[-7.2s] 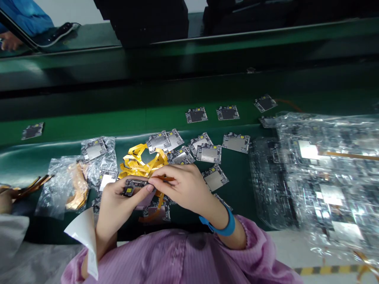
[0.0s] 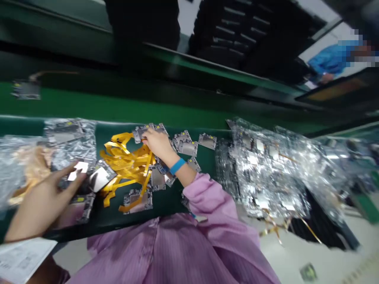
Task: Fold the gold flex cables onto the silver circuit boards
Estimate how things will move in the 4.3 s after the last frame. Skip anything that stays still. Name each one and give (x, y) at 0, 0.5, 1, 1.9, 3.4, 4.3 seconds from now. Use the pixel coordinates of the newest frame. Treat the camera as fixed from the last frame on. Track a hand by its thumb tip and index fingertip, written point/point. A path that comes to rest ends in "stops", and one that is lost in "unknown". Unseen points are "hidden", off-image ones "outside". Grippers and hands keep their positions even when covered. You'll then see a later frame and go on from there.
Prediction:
silver circuit board: (76, 175) (103, 249) (123, 218) (152, 173) (151, 178) (152, 177)
gold flex cable: (145, 142) (200, 179) (222, 189) (175, 171) stops
left hand: (89, 175)/(82, 168) (116, 217)/(116, 222) unknown
right hand: (145, 141)/(145, 139) (201, 179)/(199, 182) (211, 192)/(214, 204) (165, 168)/(166, 170) (172, 172)/(170, 175) (174, 172)/(171, 175)

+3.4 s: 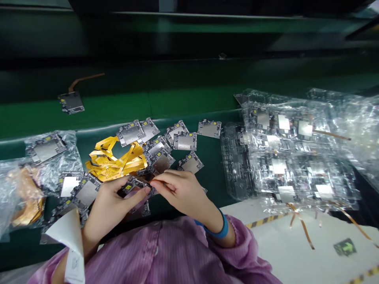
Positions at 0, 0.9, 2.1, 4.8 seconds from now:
silver circuit board: (134, 189) (134, 189) (137, 189) (274, 154)
right hand: (153, 182)/(153, 185) (154, 183)/(154, 184) (156, 186)/(158, 190) (273, 143)/(269, 143)

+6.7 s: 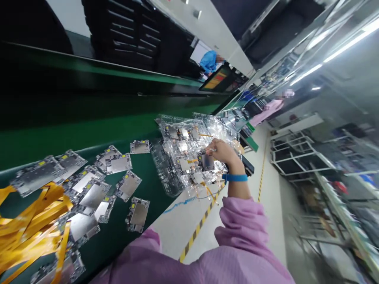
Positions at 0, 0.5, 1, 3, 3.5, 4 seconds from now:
silver circuit board with gold cable: (207, 162) (197, 159) (202, 165) stops
right hand: (208, 151)/(207, 154) (194, 152)/(196, 153) (191, 146)/(192, 144) outside unknown

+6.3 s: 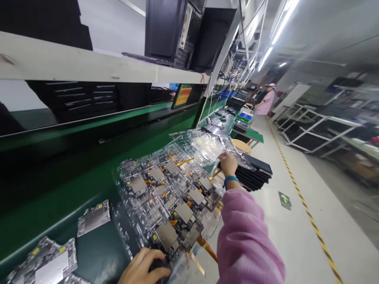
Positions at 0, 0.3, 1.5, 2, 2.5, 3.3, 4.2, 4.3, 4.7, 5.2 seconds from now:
clear plastic tray: (208, 147) (205, 140) (191, 151) (164, 144) hidden hidden hidden hidden hidden hidden
right hand: (220, 154)/(222, 155) (231, 168)/(229, 170) (217, 156)/(218, 160) unknown

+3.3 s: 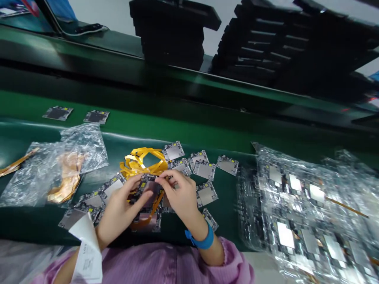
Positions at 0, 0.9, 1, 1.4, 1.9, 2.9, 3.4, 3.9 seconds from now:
silver circuit board: (148, 189) (94, 186) (98, 186) (108, 184) (121, 187) (121, 188) (121, 188) (125, 191)
gold flex cable: hidden (135, 155) (135, 157) (138, 153) (141, 175) (143, 179) (144, 182) (149, 182)
left hand: (149, 191)/(146, 176) (98, 181)/(90, 175) (104, 181)/(97, 173) (117, 180)/(113, 173) (132, 186)/(128, 185) (133, 187)/(128, 190) (135, 188)/(130, 192) (140, 190)/(138, 189)
right hand: (158, 178)/(160, 179) (137, 153)/(133, 149) (135, 153)/(133, 151) (137, 153)/(135, 155) (132, 173)/(133, 176) (134, 177)/(135, 179) (136, 180)/(136, 183) (140, 184)/(139, 187)

